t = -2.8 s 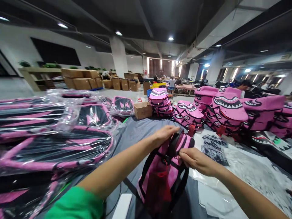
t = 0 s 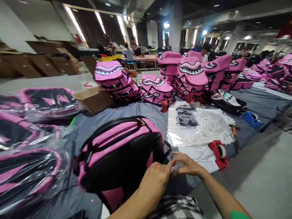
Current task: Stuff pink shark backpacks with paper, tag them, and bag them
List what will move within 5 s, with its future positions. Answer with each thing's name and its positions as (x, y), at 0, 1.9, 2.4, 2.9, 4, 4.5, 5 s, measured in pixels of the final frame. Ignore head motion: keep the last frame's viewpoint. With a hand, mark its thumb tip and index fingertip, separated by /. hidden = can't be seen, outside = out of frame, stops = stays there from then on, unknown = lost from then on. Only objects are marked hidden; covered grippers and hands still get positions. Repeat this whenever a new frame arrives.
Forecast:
pink shark backpack: (122, 163) (122, 163) (137, 166) (137, 170) (139, 166) (141, 168) (146, 182)
white tissue paper sheet: (177, 167) (120, 158) (143, 176) (138, 183) (125, 144) (127, 149) (129, 170)
left hand: (167, 172)/(172, 169) (108, 142)/(112, 144) unknown
right hand: (171, 175)/(170, 168) (131, 139)/(115, 136) (154, 171)/(150, 161) (156, 180)/(154, 158) (148, 139)/(142, 134) (154, 144)/(146, 142) (158, 159)/(146, 164)

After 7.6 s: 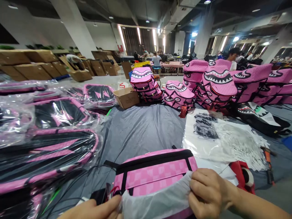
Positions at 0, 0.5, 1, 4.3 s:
pink shark backpack: (154, 182) (152, 173) (153, 176) hidden
white tissue paper sheet: (157, 201) (176, 181) (168, 178) hidden
right hand: (191, 191)/(190, 200) (197, 202)/(187, 197) (170, 195)/(167, 171) (211, 157)/(210, 164)

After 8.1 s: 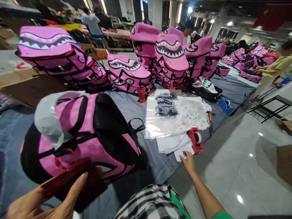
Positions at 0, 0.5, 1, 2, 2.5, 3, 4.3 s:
white tissue paper sheet: (183, 153) (183, 154) (182, 154) (149, 186) (138, 185) hidden (101, 169)
red and black hang tags: hidden hidden hidden (72, 185) (51, 217) outside outside
right hand: (180, 155)/(181, 154) (179, 154)/(180, 154) (180, 146)/(181, 149) (147, 166)/(150, 168) (124, 169)/(134, 170) unknown

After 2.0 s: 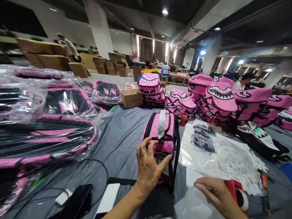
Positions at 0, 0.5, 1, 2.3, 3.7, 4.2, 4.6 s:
white tissue paper sheet: (196, 206) (189, 197) hidden (173, 165) (160, 166) (161, 166) (164, 164)
red and black hang tags: (163, 164) (150, 176) (144, 180) (154, 171) (154, 171) (154, 171) hidden
left hand: (166, 155)/(158, 145) (154, 165)/(142, 148) (150, 160)/(155, 154) (152, 136)/(153, 142) (151, 143)/(149, 152) (147, 142)/(149, 149) (153, 146)/(158, 147)
right hand: (199, 184)/(196, 189) (183, 174)/(184, 182) unknown

